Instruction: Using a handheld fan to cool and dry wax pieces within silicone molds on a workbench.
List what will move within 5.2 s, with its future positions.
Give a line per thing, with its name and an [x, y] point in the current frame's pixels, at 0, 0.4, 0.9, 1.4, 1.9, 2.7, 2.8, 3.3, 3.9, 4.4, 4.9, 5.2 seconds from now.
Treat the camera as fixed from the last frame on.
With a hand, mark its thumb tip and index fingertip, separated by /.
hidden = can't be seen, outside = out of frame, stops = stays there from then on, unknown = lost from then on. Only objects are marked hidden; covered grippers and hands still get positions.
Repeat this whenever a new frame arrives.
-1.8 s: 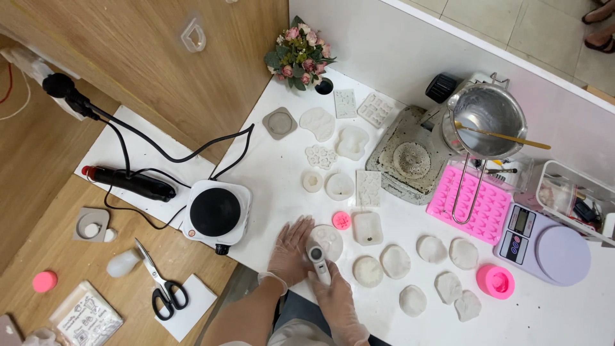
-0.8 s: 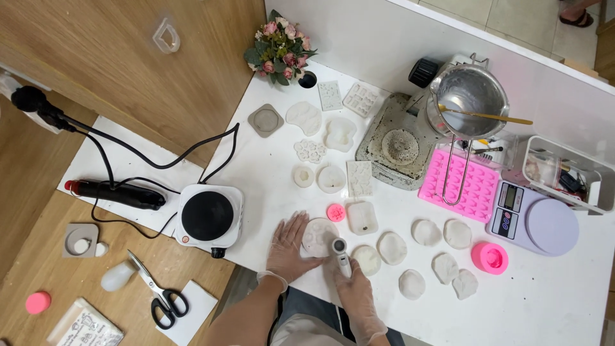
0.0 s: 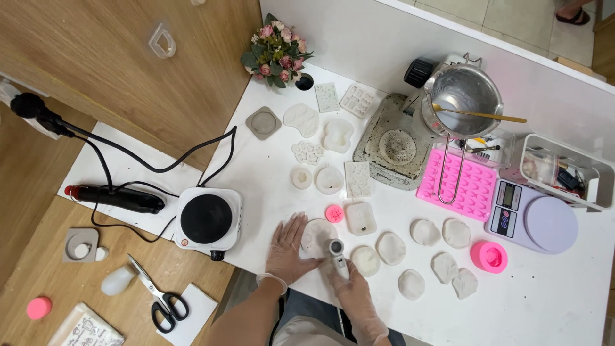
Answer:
small white handheld fan: [337, 254] [330, 250] [328, 253] [331, 251] [332, 251] [332, 251] [332, 251] [332, 248] [331, 248] [316, 261] [329, 274] [330, 284]
left hand: [325, 260]/[303, 217] [322, 258]/[306, 215] [323, 256]/[307, 213] [322, 255]/[307, 213] [324, 256]/[306, 213] [326, 256]/[305, 213] [326, 257]/[305, 213] [322, 256]/[306, 212] [323, 260]/[304, 217] [316, 263]/[306, 221] [325, 296]/[312, 247] [326, 300]/[314, 250]
right hand: [333, 277]/[346, 263] [323, 270]/[335, 257] [322, 272]/[333, 260] [323, 269]/[336, 258] [324, 269]/[336, 258] [325, 268]/[337, 259] [326, 268]/[338, 260] [325, 263]/[338, 255] [335, 255]/[332, 256] [320, 264]/[312, 271] [322, 272]/[334, 278] [330, 284]/[325, 298]

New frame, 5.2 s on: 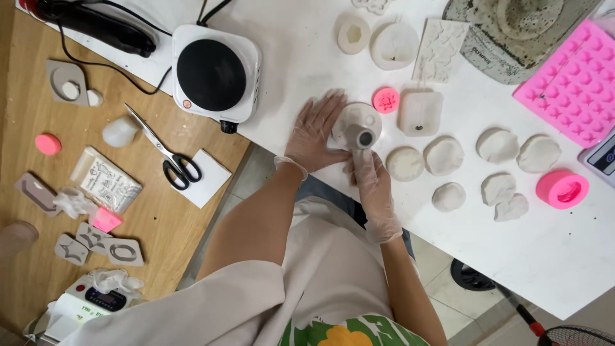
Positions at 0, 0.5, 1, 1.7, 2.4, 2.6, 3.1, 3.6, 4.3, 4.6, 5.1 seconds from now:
small white handheld fan: [362, 145] [353, 149] [357, 144] [362, 144] [370, 142] [349, 143] [367, 154] [369, 136] [376, 136] [374, 136] [380, 134]
right hand: [363, 147]/[351, 159] [343, 150]/[355, 143] [355, 148]/[356, 146] [356, 149]/[360, 148] [369, 145]/[362, 151] [347, 144]/[343, 150] [367, 160]/[355, 171] [373, 143]/[357, 154] [378, 143]/[364, 153] [376, 143]/[363, 154] [393, 144]/[385, 138]

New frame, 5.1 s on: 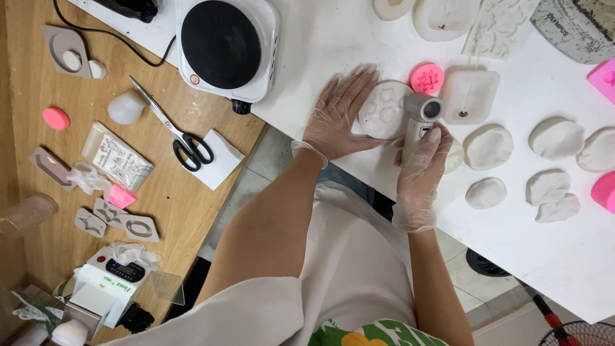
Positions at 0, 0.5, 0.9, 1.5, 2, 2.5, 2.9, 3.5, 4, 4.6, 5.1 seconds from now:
right hand: [439, 131]/[427, 121] [436, 128]/[423, 120] [426, 127]/[413, 122] [424, 124]/[414, 122] [424, 123]/[414, 122] [424, 123]/[412, 123] [424, 122]/[411, 122] [424, 123]/[414, 122] [425, 123]/[411, 124] [424, 129]/[414, 122] [424, 129]/[415, 121]

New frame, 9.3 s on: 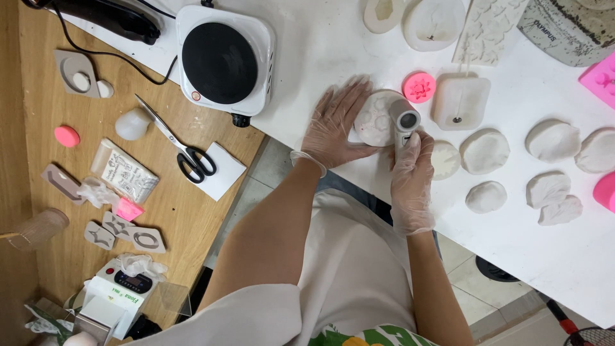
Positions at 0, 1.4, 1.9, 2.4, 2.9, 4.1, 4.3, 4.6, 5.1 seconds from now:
small white handheld fan: [405, 125] [417, 125] [443, 143] [411, 143] [407, 139] stops
right hand: [416, 135]/[406, 131] [436, 136]/[415, 138] [458, 155]/[423, 162] [423, 154]/[404, 162] [417, 150]/[395, 163] [415, 149]/[394, 161] stops

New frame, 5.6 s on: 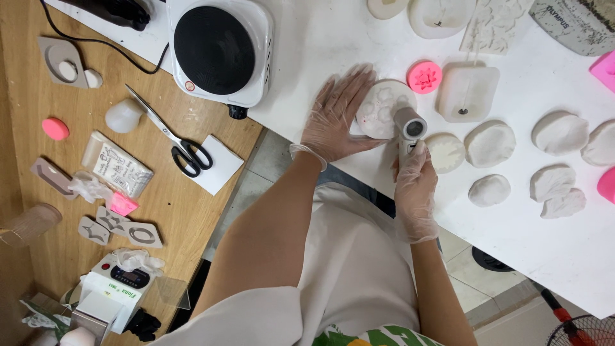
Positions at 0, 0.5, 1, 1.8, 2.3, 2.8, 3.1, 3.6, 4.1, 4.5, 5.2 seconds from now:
small white handheld fan: [410, 133] [410, 134] [410, 132] [411, 133] [410, 133] [410, 134] [439, 144] [405, 148] [400, 148] stops
right hand: [422, 143]/[399, 152] [422, 142]/[398, 157] [423, 142]/[397, 159] [421, 145]/[402, 148] [422, 143]/[400, 154] [421, 141]/[398, 160] [450, 154]/[411, 154] [418, 159]/[393, 169] [410, 158]/[390, 171] stops

